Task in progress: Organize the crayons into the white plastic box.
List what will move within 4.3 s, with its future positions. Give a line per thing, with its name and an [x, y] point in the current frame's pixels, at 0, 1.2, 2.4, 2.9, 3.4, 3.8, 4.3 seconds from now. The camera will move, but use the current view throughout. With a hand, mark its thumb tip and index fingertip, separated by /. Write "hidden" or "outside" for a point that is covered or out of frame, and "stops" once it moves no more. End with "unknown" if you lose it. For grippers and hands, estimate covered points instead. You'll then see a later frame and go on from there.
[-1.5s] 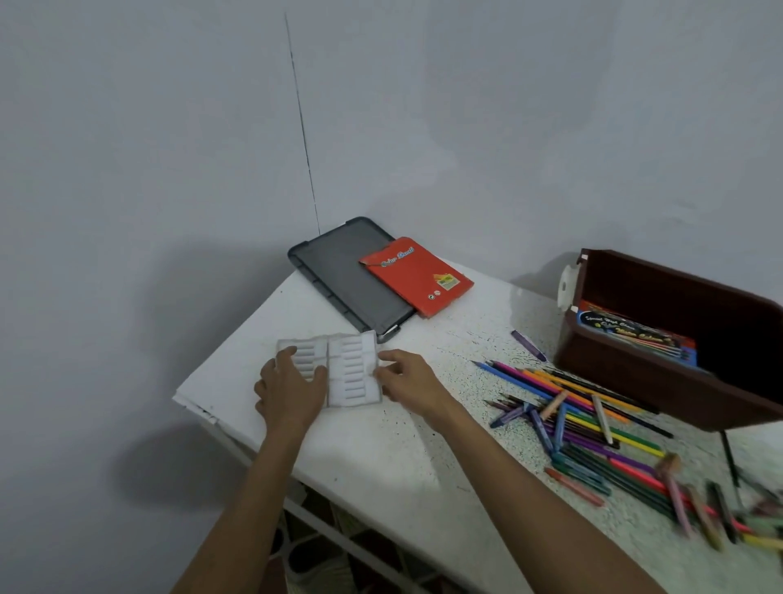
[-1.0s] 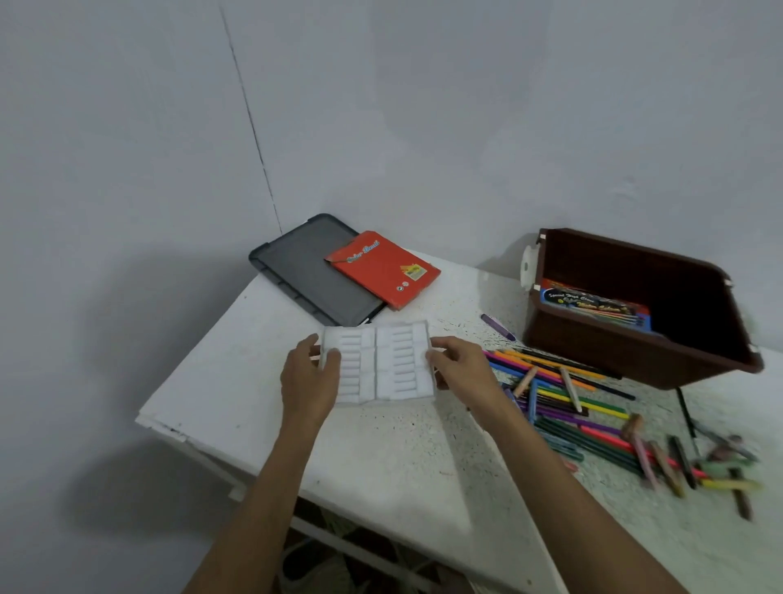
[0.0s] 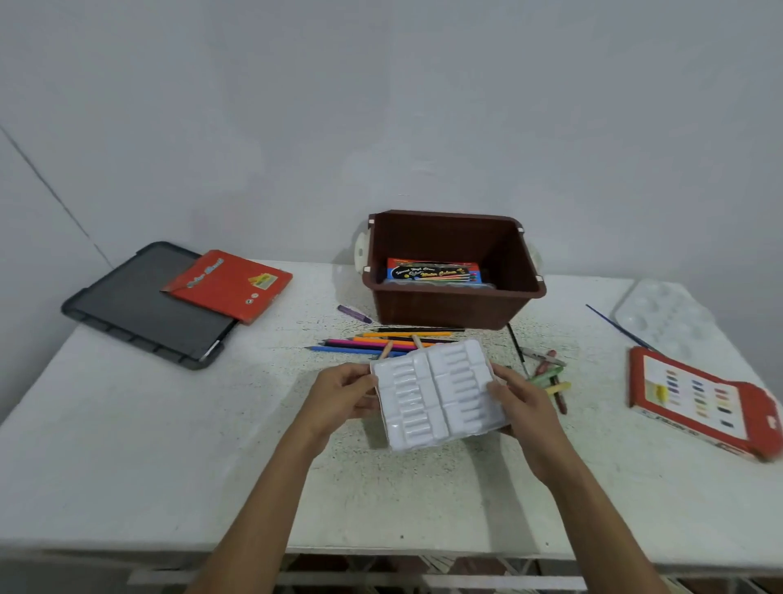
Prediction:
white plastic crayon tray: [438, 394] [507, 415] [490, 473] [488, 446] stops
ochre crayon: [505, 388] [505, 388] [505, 388] [505, 388] [505, 388] [510, 371] [504, 374]
left hand: [375, 378]/[382, 372] [442, 375]/[449, 371] [472, 475]/[452, 436] [468, 457]/[450, 419] [466, 451]/[463, 416] [468, 454]/[466, 424] [469, 455]/[467, 427]
right hand: [491, 382]/[481, 362] [549, 404]/[538, 401] [523, 450]/[516, 434] [520, 419]/[509, 403] [521, 398]/[516, 381] [510, 383]/[508, 366] [515, 380]/[515, 379]

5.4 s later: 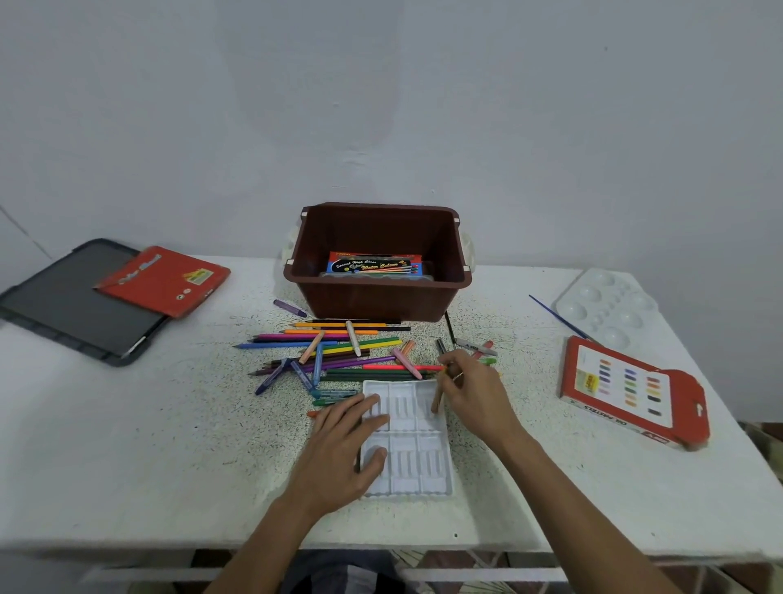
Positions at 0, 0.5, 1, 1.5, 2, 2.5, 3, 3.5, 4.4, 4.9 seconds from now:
yellow crayon: [487, 380] [487, 380] [487, 380] [487, 380] [471, 388] [447, 376] [433, 402] [435, 385] [433, 391] [430, 406]
right hand: [441, 372]/[438, 363] [438, 389]/[436, 380] [439, 410]/[439, 411] [479, 393]/[475, 383] [486, 395]/[481, 385] [449, 380]/[444, 357] [432, 397]/[427, 382] [439, 384]/[442, 378] [433, 396]/[433, 394] [427, 418]/[435, 426]

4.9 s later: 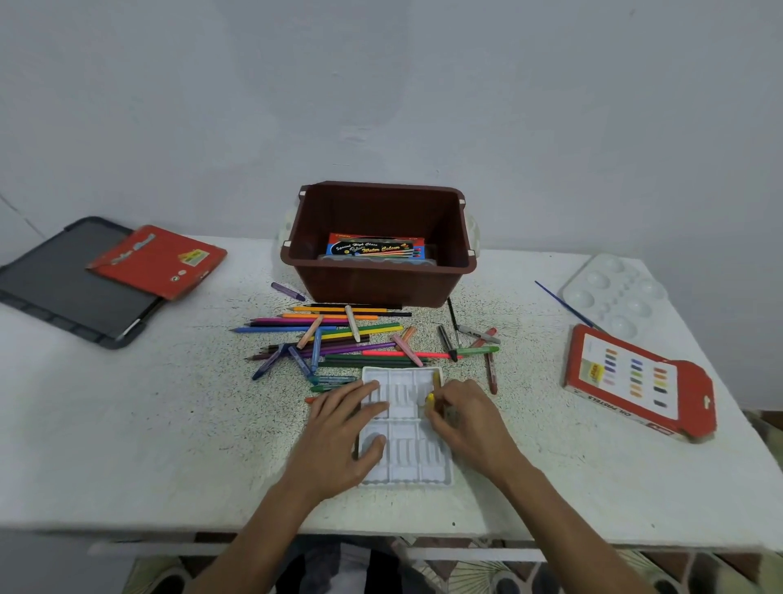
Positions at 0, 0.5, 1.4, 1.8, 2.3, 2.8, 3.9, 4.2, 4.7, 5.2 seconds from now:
yellow crayon: [431, 398] [440, 384] [428, 381] [424, 395] stops
light green crayon: [478, 350] [478, 350] [478, 350] [478, 350] [464, 353] [455, 350] [416, 382] [417, 395] stops
pink crayon: [407, 350] [407, 350] [407, 350] [407, 350] [407, 350] [407, 350] [407, 350] [407, 351] [407, 352] [416, 381]
right hand: [427, 406]/[435, 415] [433, 396]/[434, 385] [431, 399]/[429, 391] [469, 358]/[464, 343] [472, 353]/[468, 358] [449, 367]/[452, 366] [419, 403]/[415, 412] [421, 365]/[422, 358] [418, 355]/[418, 352] [419, 365]/[421, 354]

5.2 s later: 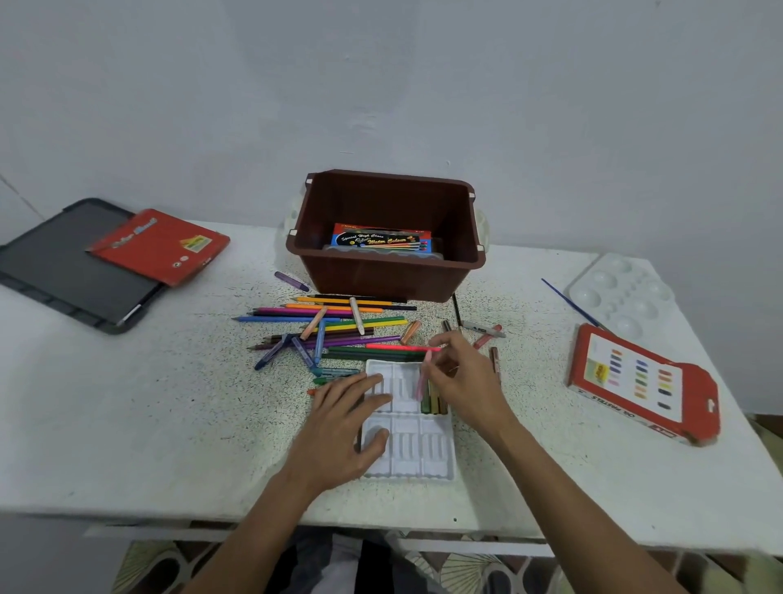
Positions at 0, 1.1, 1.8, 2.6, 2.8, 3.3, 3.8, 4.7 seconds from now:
black crayon: [448, 328] [448, 328] [455, 337] [413, 393] [409, 393] [409, 386] [414, 390] [414, 390]
right hand: [424, 360]/[427, 349] [424, 384]/[420, 384] [465, 346]/[461, 343] [415, 373]/[416, 363] [409, 373]/[411, 361] [410, 395]/[409, 387] [457, 356]/[458, 348] [478, 331]/[479, 333]

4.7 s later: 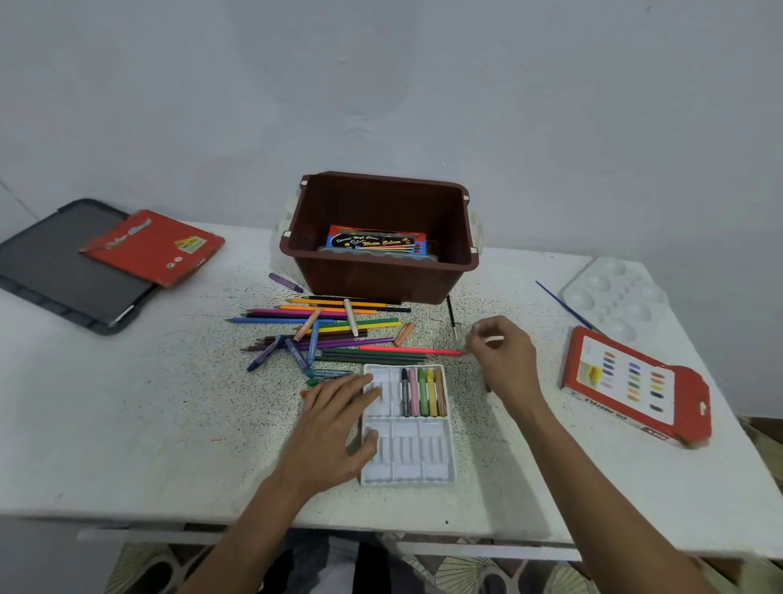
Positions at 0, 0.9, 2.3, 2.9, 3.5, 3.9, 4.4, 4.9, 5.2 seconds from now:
gray crayon: [471, 339] [398, 394] [407, 393] stops
brown crayon: [487, 383] [487, 383] [481, 364] [395, 395] [393, 390] [399, 394] stops
red crayon: [480, 339] [480, 339] [480, 339] [480, 339] [480, 339] [480, 339] [468, 349] [439, 362] [399, 384]
right hand: [472, 333]/[472, 335] [395, 393]/[397, 386] [494, 374]/[499, 372] [405, 382]/[407, 367] [399, 389]/[398, 384] [417, 379]/[412, 376] [488, 359]/[475, 347] [448, 346]/[445, 340] [407, 375]/[404, 369]

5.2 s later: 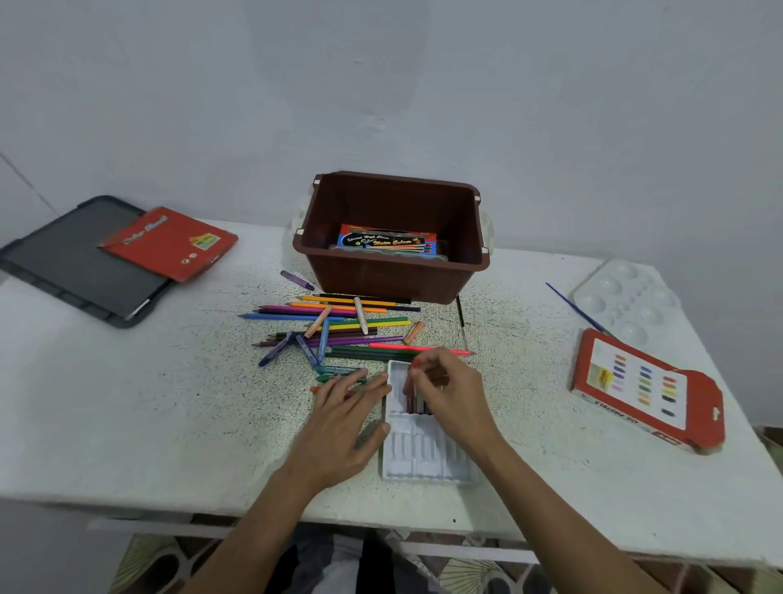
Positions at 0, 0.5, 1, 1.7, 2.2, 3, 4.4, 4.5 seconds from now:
orange crayon: [414, 333] [414, 333] [414, 333] [414, 333] [414, 333] [412, 333] [394, 388] [394, 389]
left hand: [389, 420]/[390, 386] [389, 421]/[388, 385] [388, 421]/[389, 384] [389, 420]/[390, 384] [388, 420]/[386, 384] [387, 420]/[383, 384] [369, 403]/[366, 376] [351, 395]/[351, 375]
right hand: [416, 372]/[413, 367] [396, 401]/[401, 402] [398, 378]/[399, 363] [403, 385]/[403, 386] [421, 354]/[415, 348] [407, 336]/[417, 331] [398, 399]/[394, 385] [404, 399]/[401, 381]

